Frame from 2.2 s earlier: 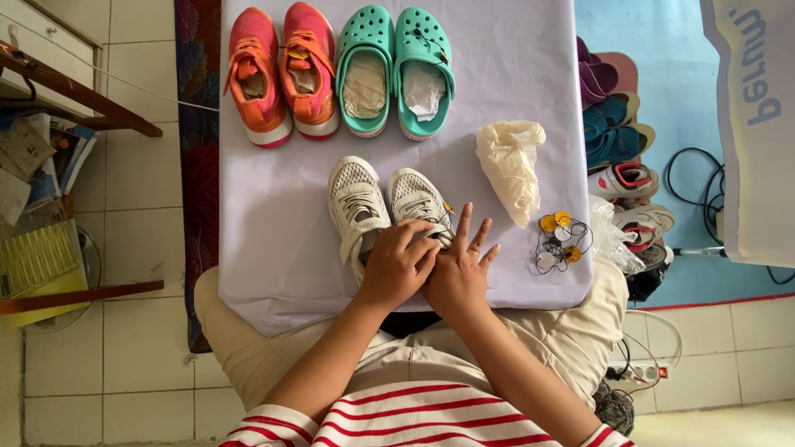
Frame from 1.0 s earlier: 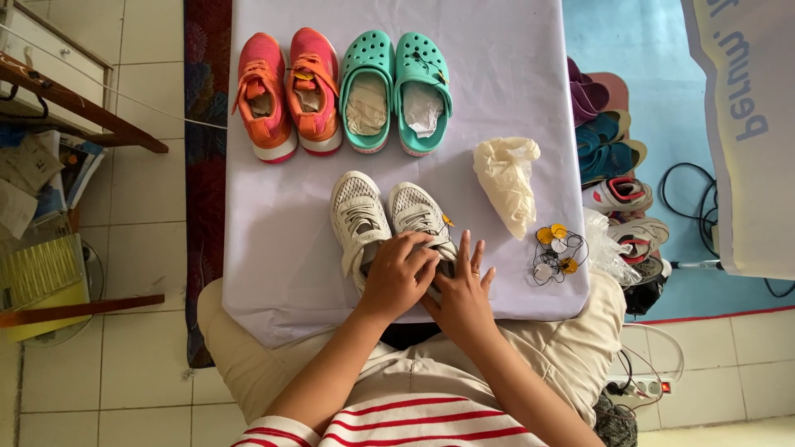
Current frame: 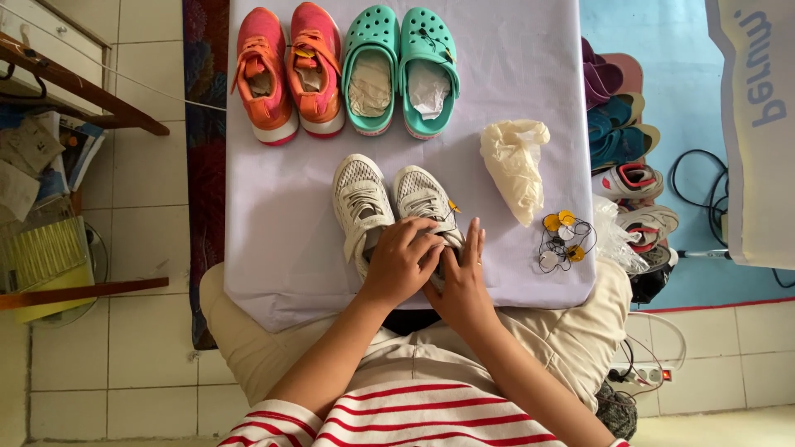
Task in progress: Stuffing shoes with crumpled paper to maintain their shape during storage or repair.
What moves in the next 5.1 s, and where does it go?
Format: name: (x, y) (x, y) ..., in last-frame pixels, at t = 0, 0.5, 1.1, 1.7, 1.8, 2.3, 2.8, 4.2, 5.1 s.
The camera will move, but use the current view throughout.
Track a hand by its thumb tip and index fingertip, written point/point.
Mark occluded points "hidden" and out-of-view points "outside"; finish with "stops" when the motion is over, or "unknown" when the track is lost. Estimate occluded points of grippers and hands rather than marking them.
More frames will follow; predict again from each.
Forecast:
right hand: (420, 276)/(439, 251) (419, 274)/(440, 253) (425, 273)/(438, 257) (424, 274)/(433, 255) (425, 273)/(435, 258) (429, 274)/(435, 257) (427, 275)/(442, 262) (429, 279)/(444, 272) (432, 274)/(439, 260)

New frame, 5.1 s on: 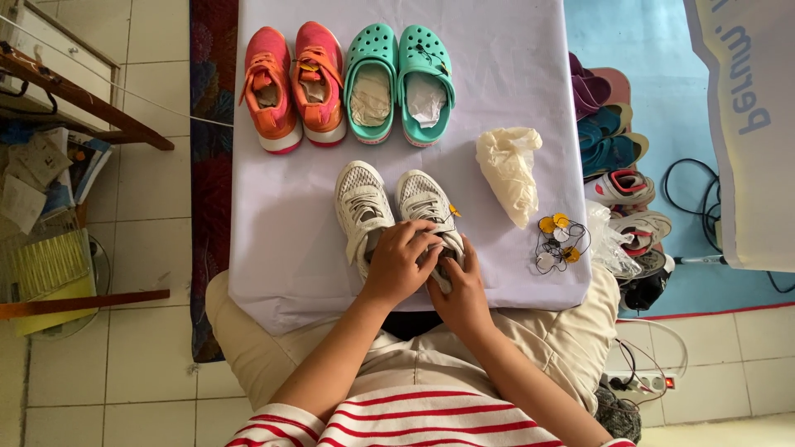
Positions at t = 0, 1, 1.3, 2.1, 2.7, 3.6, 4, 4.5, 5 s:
white mesh sneaker with yellow tag: (431, 220) (430, 220) (432, 219) (440, 220) (440, 221) (447, 221) (467, 228) (463, 222) (462, 220)
left hand: (441, 248)/(439, 242) (439, 247)/(440, 242) (440, 247)/(441, 242) (444, 246)/(446, 244) (443, 245)/(446, 244) (443, 246)/(443, 240) (489, 211)/(496, 191) (486, 181)/(520, 159) (505, 168)/(521, 161)
right hand: (431, 277)/(438, 262) (427, 276)/(437, 261) (428, 276)/(435, 263) (431, 278)/(436, 267) (431, 275)/(436, 264) (438, 272)/(443, 261) (448, 265)/(453, 255) stops

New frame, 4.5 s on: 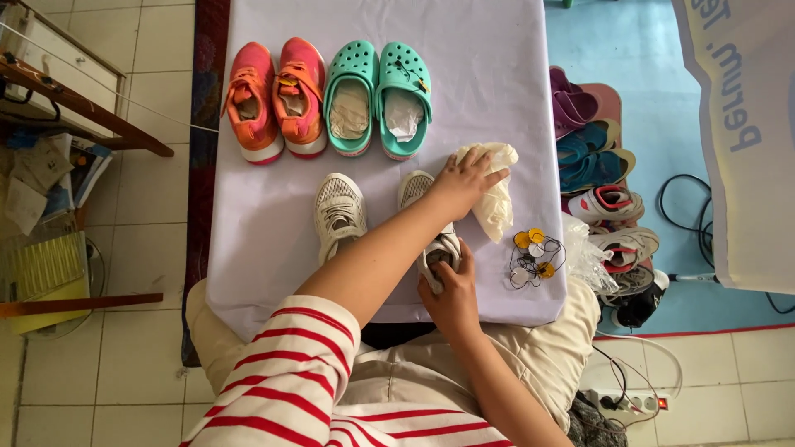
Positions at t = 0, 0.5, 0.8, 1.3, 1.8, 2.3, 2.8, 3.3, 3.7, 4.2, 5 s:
white mesh sneaker with yellow tag: (435, 233) (434, 232) (434, 235) (428, 233) (414, 230) stops
crumpled cream paper: (491, 189) (497, 186) (495, 168) (372, 219) (368, 243) (374, 247) (374, 258) (348, 265) (372, 284) (411, 283) (433, 278)
left hand: (469, 192)/(503, 171) (486, 180)/(502, 173) (472, 173)/(504, 149) (358, 251)/(373, 201) (374, 279)/(387, 245) (346, 258)/(323, 209) (376, 271)/(364, 219) (367, 273)/(362, 248) (405, 298)/(383, 258) (419, 313)/(403, 237) (392, 273)/(381, 233)
right hand: (423, 278)/(430, 268) (424, 277)/(430, 267) (422, 279)/(432, 268) (419, 288)/(432, 266) (395, 302)/(380, 258) (403, 290)/(396, 253) (389, 308)/(395, 271) (374, 317)/(369, 276) (393, 305)/(414, 245) (395, 298)/(418, 253) (454, 264)/(470, 249)

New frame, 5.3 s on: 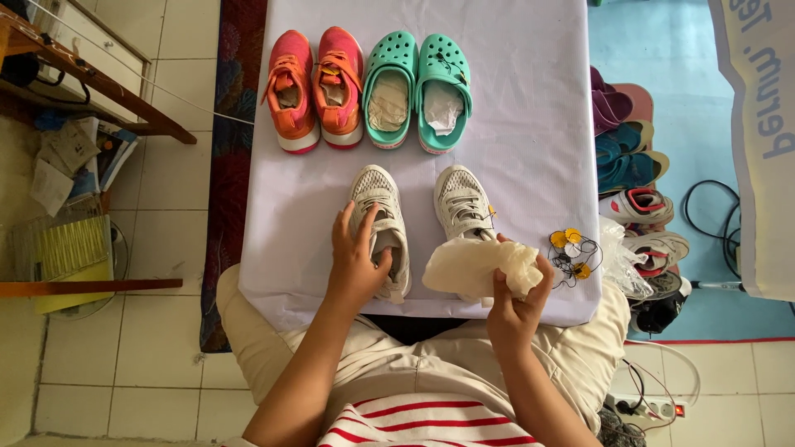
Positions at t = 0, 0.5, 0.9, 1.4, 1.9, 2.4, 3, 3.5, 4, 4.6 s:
white mesh sneaker with yellow tag: (467, 221) (467, 221) (467, 221) (466, 222) (489, 209) (486, 220) stops
crumpled cream paper: (482, 268) (463, 275) (458, 274) (461, 274) (495, 260) (513, 261) (468, 251) (458, 263) (454, 265) (469, 273)
left hand: (388, 254)/(377, 204) (375, 250)/(379, 203) (374, 253)/(374, 205) (380, 252)/(378, 206) (389, 258)/(384, 215) (392, 258)/(383, 218) (396, 259)/(383, 219) (396, 257)/(385, 220) (392, 260)/(383, 218) (398, 251)/(393, 244)
right hand: (500, 265)/(531, 249) (473, 267)/(500, 250) (458, 272)/(492, 252) (463, 272)/(497, 249) (501, 256)/(533, 231) (517, 261)/(563, 241) (471, 258)/(501, 242) (461, 279)/(484, 257) (463, 292)/(461, 250) (492, 301)/(501, 260)

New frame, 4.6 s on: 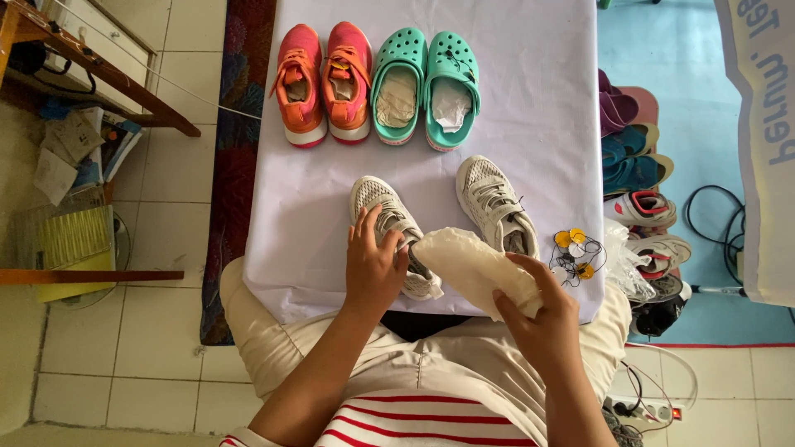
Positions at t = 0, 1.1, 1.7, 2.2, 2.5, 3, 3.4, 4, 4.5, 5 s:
crumpled cream paper: (477, 271) (451, 281) (443, 278) (433, 273) (431, 273) (431, 272) (429, 270) (442, 275) (435, 283) (431, 283)
left hand: (405, 248)/(401, 241) (412, 255)/(408, 249) (414, 258)/(410, 251) stops
right hand: (499, 299)/(509, 258) (475, 315)/(473, 272) (463, 312)/(464, 271) (453, 308)/(450, 274) (457, 302)/(452, 273) (453, 291)/(454, 266) (450, 280)/(451, 261) (438, 298)/(449, 256) (434, 325)/(433, 263) (442, 323)/(428, 279)

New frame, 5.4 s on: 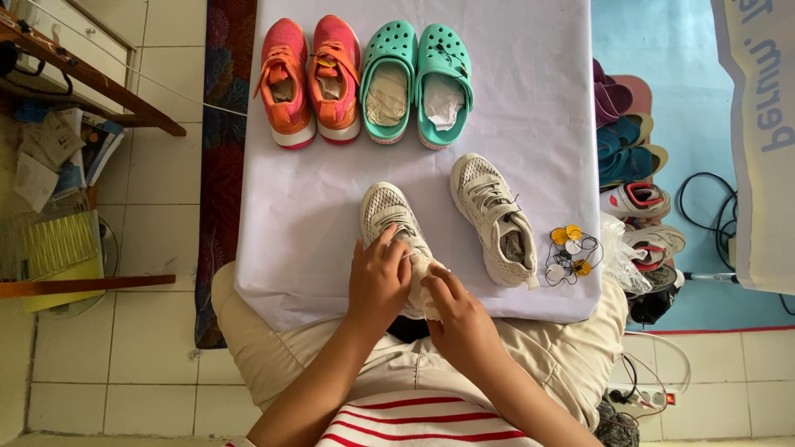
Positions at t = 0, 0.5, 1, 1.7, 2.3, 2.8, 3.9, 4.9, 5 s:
white mesh sneaker: (399, 246) (399, 247) (398, 246) (399, 248) (396, 248) (396, 248) (396, 250) (417, 237) (418, 236)
crumpled cream paper: (425, 282) (422, 281) (422, 278) (415, 284) (415, 285) (412, 279) (417, 283) (425, 263) (425, 263)
left hand: (404, 259)/(402, 256) (404, 256)/(400, 250) (408, 259)/(406, 255) (408, 264)/(408, 255) (405, 262)/(394, 251) (407, 261)/(396, 259) (410, 264)/(367, 225) (441, 280)/(406, 213) (438, 278)/(408, 214)
right hand: (435, 317)/(425, 284) (437, 321)/(421, 294) (423, 307)/(414, 286) (417, 307)/(412, 259) (405, 301)/(422, 277) (415, 291)/(406, 276) (440, 301)/(440, 290) (437, 290)/(442, 287) (438, 290)/(441, 283)

